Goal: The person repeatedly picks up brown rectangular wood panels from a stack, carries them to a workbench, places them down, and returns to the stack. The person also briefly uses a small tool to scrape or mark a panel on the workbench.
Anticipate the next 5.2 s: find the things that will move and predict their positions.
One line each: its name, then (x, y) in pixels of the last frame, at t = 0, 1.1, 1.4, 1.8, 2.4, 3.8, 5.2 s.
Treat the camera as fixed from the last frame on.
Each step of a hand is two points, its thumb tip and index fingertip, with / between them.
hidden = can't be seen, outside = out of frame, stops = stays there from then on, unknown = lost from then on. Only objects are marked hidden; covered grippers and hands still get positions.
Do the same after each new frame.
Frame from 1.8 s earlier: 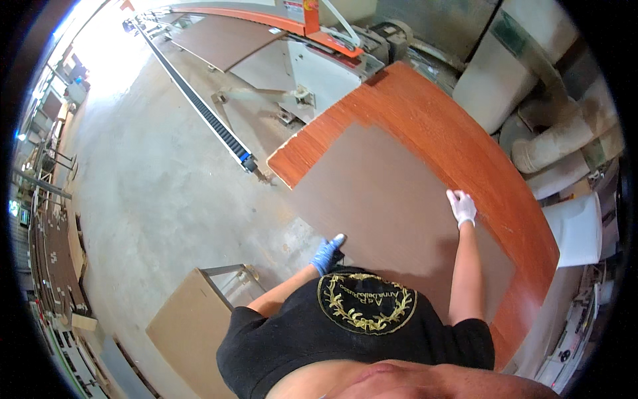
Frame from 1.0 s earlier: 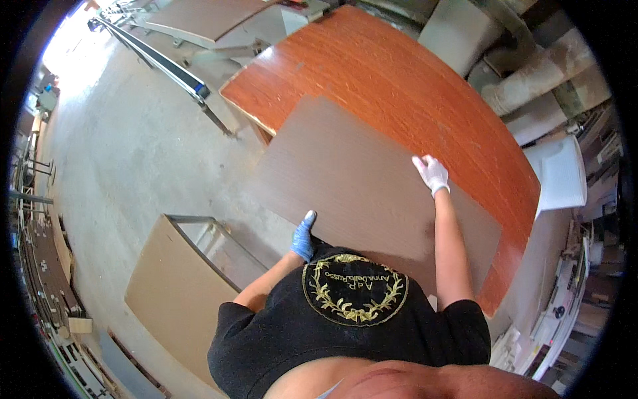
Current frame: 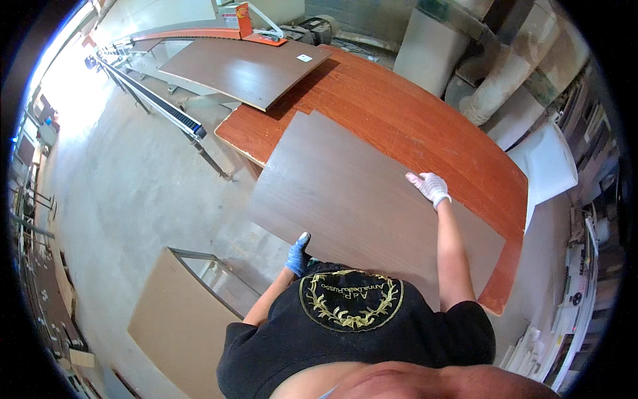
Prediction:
long narrow brown wood panel: hidden hidden (177, 21) (177, 21) (177, 21) (177, 21) (307, 59)
plain brown wood panel: (359, 204) (316, 113) (302, 90) (300, 90) (307, 116) (364, 184) (397, 183)
wide brown wood panel with corner label: (244, 68) (244, 68) (244, 68) (244, 68) (240, 70) (316, 129) (316, 129)
left hand: (306, 232)/(316, 231) (260, 128)/(273, 135) (244, 110)/(247, 115) (242, 105)/(256, 108) (240, 110)/(246, 122) (269, 179)/(242, 178) (314, 83)/(321, 86)
right hand: (409, 174)/(423, 180) (357, 81)/(371, 91) (333, 56)/(344, 64) (362, 68)/(375, 68) (376, 90)/(380, 96) (446, 173)/(452, 170) (397, 168)/(406, 163)

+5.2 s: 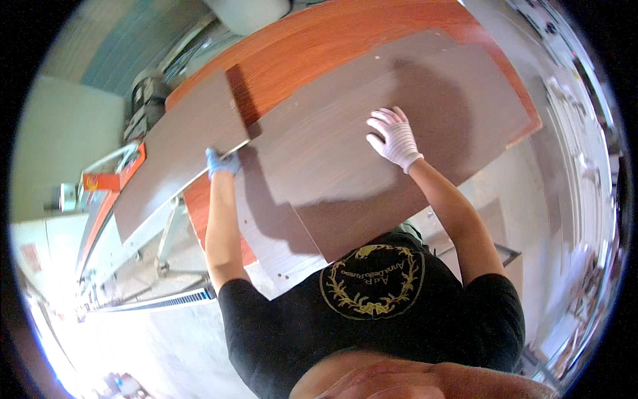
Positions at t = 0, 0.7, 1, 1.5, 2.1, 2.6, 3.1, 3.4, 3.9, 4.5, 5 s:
long narrow brown wood panel: (177, 148) (236, 137) (354, 160) (395, 190) (375, 188) (408, 254) (392, 269) (352, 255) (309, 241) (304, 246) (309, 219)
plain brown wood panel: (384, 150) (418, 146) (418, 146) hidden hidden hidden hidden hidden hidden hidden hidden
wide brown wood panel with corner label: (319, 130) (319, 130) (319, 130) (319, 130) (271, 226) (281, 237) (262, 244) (235, 265) (208, 288) (231, 295) hidden
left hand: (208, 150)/(215, 143) (283, 150)/(297, 146) (405, 192)/(411, 187) (383, 228)/(371, 230) (363, 211)/(361, 228) (397, 252)/(392, 254) (385, 262)/(381, 238) (369, 282)/(359, 257) (353, 292)/(336, 269) (364, 296)/(345, 271) (366, 291)/(346, 265)
right hand: (370, 137)/(370, 123) (360, 125)/(362, 112) (433, 115)/(429, 89) (395, 103)/(383, 78) (336, 76)/(335, 59) (349, 96)/(356, 85) (328, 92)/(339, 74) (262, 119)/(266, 93) (200, 153)/(206, 127) (195, 220)/(193, 187) (214, 158)/(214, 130)

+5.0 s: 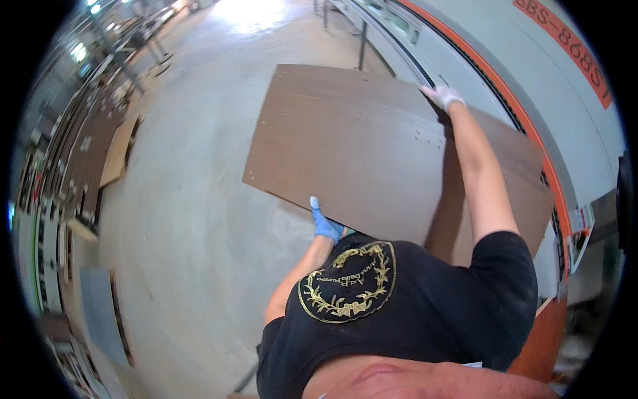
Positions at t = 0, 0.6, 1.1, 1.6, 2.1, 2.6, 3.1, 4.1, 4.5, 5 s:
long narrow brown wood panel: (377, 165) (362, 163) (347, 148) (338, 146) (342, 83) (332, 63) (327, 60) (319, 61) (324, 52) (277, 47)
left hand: (310, 201)/(332, 195) (296, 208)/(321, 197) (290, 208)/(314, 196) (294, 190)/(324, 188) (304, 104)/(324, 108) (296, 76)/(315, 80) (288, 84)/(308, 88) (281, 86)/(299, 87) (284, 78)/(302, 78) (243, 74)/(261, 72)
right hand: (420, 92)/(434, 98) (410, 87)/(425, 93) (407, 79)/(423, 84) (418, 87)/(434, 95) (388, 46)/(402, 52) (383, 28)/(395, 35) (367, 26)/(381, 30) (349, 23)/(361, 27) (348, 11)/(364, 14) (299, 13)/(313, 12)

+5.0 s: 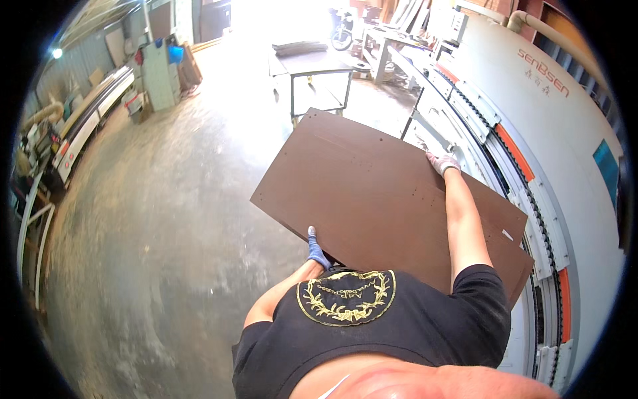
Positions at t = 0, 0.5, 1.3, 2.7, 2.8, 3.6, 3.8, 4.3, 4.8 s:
long narrow brown wood panel: (379, 204) (347, 91) (324, 54) (341, 71) (343, 72) (348, 67) (350, 70) (357, 76) (382, 76)
wide brown wood panel with corner label: hidden hidden (327, 61) (365, 83) (366, 83) hidden hidden hidden hidden
left hand: (314, 231)/(339, 231) (311, 139)/(328, 142) (298, 94)/(309, 96) (323, 98)/(324, 102) (328, 101)/(328, 104) (363, 87)/(365, 94) (368, 90)/(371, 95) (370, 95)/(369, 98) (398, 81)/(398, 82)
right hand: (430, 154)/(443, 158) (389, 89)/(401, 92) (330, 65)/(335, 66) (364, 79)/(364, 77) (363, 78)/(363, 76) (347, 77)/(343, 75) (359, 81)/(356, 81) (370, 86)/(367, 89) (359, 77)/(361, 81)

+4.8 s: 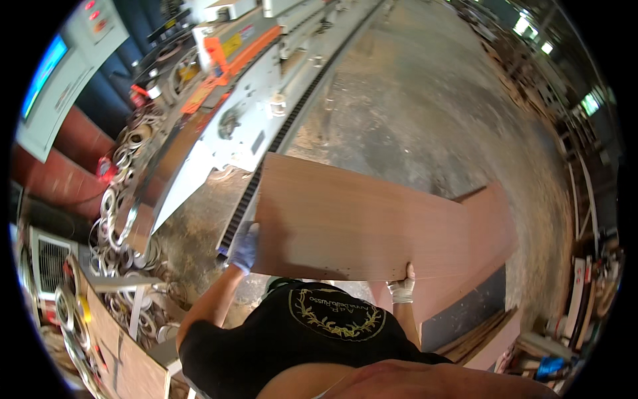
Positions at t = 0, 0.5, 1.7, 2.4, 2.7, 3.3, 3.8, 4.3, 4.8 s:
long narrow brown wood panel: (354, 224) (214, 204) (193, 172) (343, 4) stops
plain brown wood panel: (469, 249) (469, 249) (469, 249) (439, 261) (447, 265) (438, 272) (183, 287) (130, 238) (140, 195)
left hand: (253, 229)/(258, 228) (161, 314)/(164, 310) (165, 250)/(173, 247) (268, 229)/(264, 210) (311, 250)/(313, 241) (278, 239)/(277, 230) (179, 308)/(177, 299) (166, 316)/(171, 311) (152, 300)/(163, 294)
right hand: (412, 262)/(403, 252) (248, 199)/(238, 200) (233, 139)/(236, 139) (385, 296)/(401, 310) (391, 306)/(388, 303) (409, 268)/(401, 258) (322, 227)/(311, 218) (218, 187)/(217, 188) (215, 177)/(217, 181)

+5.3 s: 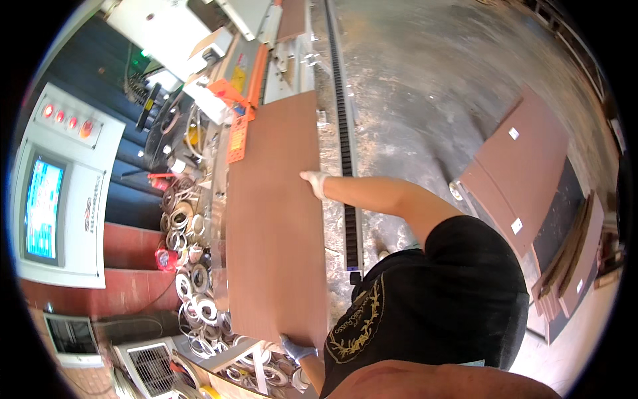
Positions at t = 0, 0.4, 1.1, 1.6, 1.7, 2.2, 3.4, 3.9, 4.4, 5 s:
plain brown wood panel: (276, 219) (285, 206) (286, 20) stops
shorter brown wood panel with side label: (523, 160) (523, 160) (522, 161) (523, 158) (519, 152) (520, 150) (288, 235) (274, 222) (271, 174) (298, 117)
wide brown wood panel with corner label: (493, 204) (493, 204) (493, 204) (493, 204) (493, 204) (493, 204) (493, 204) (493, 204) (493, 204) (528, 156)
left hand: (282, 334)/(289, 326) (267, 305)/(264, 305) (434, 182)/(424, 165) (481, 140)/(473, 134) (479, 145)/(469, 136) (461, 159)/(459, 157) (296, 316)/(293, 306) (289, 298)/(296, 287) (275, 238)/(284, 233) (388, 233)/(375, 221)
right hand: (298, 173)/(297, 179) (373, 167)/(380, 153) (504, 213)/(516, 211) (511, 205)/(513, 209) (511, 203)/(511, 209) (517, 201)/(510, 204) (312, 197)/(308, 199) (296, 199)/(295, 204) (385, 166)/(388, 152) (519, 232)/(515, 234)

